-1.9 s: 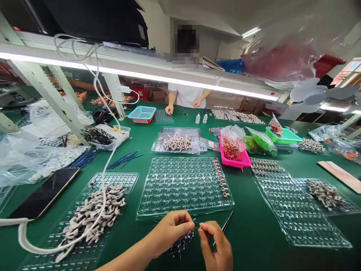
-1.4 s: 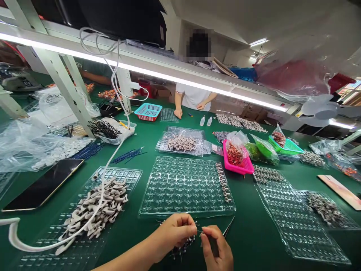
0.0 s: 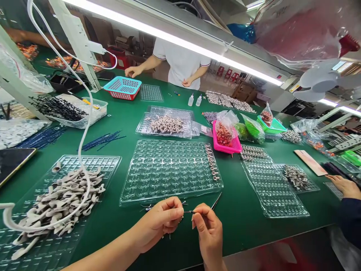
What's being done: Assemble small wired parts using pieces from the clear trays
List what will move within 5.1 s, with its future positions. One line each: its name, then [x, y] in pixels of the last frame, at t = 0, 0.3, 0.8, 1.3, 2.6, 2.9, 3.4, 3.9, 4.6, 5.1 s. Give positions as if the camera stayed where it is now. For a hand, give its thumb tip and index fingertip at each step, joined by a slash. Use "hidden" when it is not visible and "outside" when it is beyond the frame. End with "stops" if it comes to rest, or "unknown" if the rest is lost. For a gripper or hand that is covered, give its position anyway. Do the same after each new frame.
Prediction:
thin dark wire piece: [190, 212] [200, 204] [195, 212] [194, 213] [192, 214] [192, 214] [190, 213] [190, 214] [191, 214] hidden
small pale gray tail-shaped sleeve: hidden [174, 203] [185, 209] [183, 209] [182, 209] [182, 209] [183, 209] [185, 211] [188, 214] [189, 215]
left hand: [184, 208]/[176, 215] [180, 205]/[181, 204] [186, 209]/[190, 211] [188, 214]/[186, 213] [188, 211]/[183, 211] [188, 212]/[184, 211] [186, 212]/[189, 207] [185, 212]/[187, 209] [188, 218]/[190, 215] [188, 218]/[193, 216]
right hand: [196, 214]/[193, 215] [208, 210]/[203, 208] [202, 219]/[198, 218] [200, 223]/[198, 219] [197, 224]/[196, 219] [197, 222]/[196, 220] [196, 221]/[194, 220] [194, 220]/[193, 218] stops

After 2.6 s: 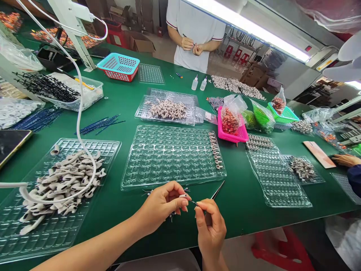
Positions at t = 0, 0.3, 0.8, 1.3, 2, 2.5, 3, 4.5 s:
small pale gray tail-shaped sleeve: [183, 196] [183, 197] [185, 197] [187, 198] [189, 201] [190, 202] [190, 204] [193, 202]
left hand: [190, 199]/[184, 199] [190, 201]/[185, 199] [187, 200]/[191, 195] [186, 200]/[188, 196] [189, 206]/[191, 202] [189, 206]/[194, 204] [188, 207]/[195, 205] [189, 208]/[191, 205]

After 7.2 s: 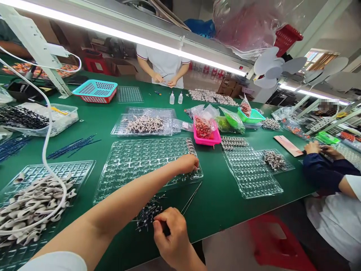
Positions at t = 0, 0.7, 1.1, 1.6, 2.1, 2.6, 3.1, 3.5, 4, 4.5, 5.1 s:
thin dark wire piece: hidden hidden hidden [156, 196] [161, 198] [158, 202] [159, 204] [158, 205] [159, 203] [160, 203] [165, 198]
small pale gray tail-shaped sleeve: hidden [154, 189] [147, 188] [145, 192] hidden hidden hidden hidden hidden hidden [152, 197]
left hand: [199, 168]/[198, 166] [156, 189]/[156, 188] [150, 190]/[152, 190] [146, 191]/[151, 192] [156, 202]/[159, 208] [154, 203]/[152, 210] [154, 202]/[154, 210] [156, 201]/[152, 210] [152, 200]/[148, 208] [151, 198]/[155, 203] [153, 198]/[161, 195]
right hand: [159, 223]/[155, 224] [175, 210]/[171, 209] [163, 198]/[159, 199] [162, 197]/[159, 200] [161, 199]/[164, 202] [165, 205]/[162, 199] [165, 208]/[161, 205] [164, 208]/[160, 207] [168, 205]/[166, 206] [169, 205]/[166, 206] [172, 204]/[169, 204]

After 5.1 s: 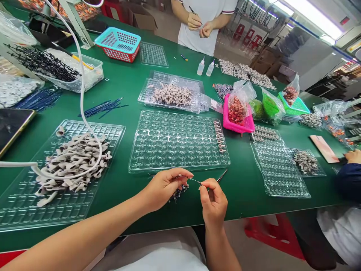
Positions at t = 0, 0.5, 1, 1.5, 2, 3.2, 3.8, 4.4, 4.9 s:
small pale gray tail-shaped sleeve: [184, 177] [187, 176] [188, 178] [190, 182] [189, 182] [193, 185] [196, 183] [193, 180] hidden
left hand: [187, 179]/[193, 177] [189, 179]/[192, 176] [187, 180]/[192, 176] [187, 183]/[195, 181] [187, 184]/[195, 181] [188, 185]/[194, 183] [192, 191]/[194, 178] [184, 181]/[185, 183] [68, 138]/[66, 138]
right hand: [203, 188]/[201, 187] [202, 187]/[200, 188] [198, 187]/[196, 188] [196, 188]/[194, 190] [195, 188]/[193, 190] [197, 189]/[196, 186] [201, 187]/[200, 189] [198, 189]/[198, 187] [197, 191]/[194, 188]

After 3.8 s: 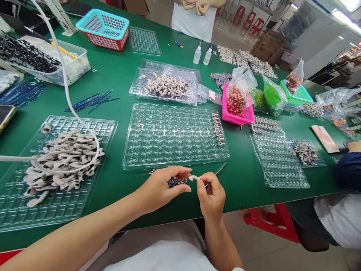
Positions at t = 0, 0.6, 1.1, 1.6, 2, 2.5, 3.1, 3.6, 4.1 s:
small pale gray tail-shaped sleeve: hidden hidden hidden hidden hidden [215, 145] [178, 163] hidden hidden
left hand: [189, 186]/[192, 173] [180, 176]/[182, 178] [51, 135]/[50, 135] [224, 145]/[222, 144] [225, 143]/[223, 140] [214, 144]/[215, 146] [181, 167]/[181, 166] [182, 178]/[185, 178] [186, 178]/[181, 184]
right hand: [199, 182]/[198, 184] [196, 184]/[196, 182] [194, 186]/[191, 183] [197, 186]/[194, 186] [197, 187]/[192, 187] [205, 186]/[200, 187] [191, 173]/[188, 174] [194, 186]/[190, 188] [194, 183]/[192, 179]

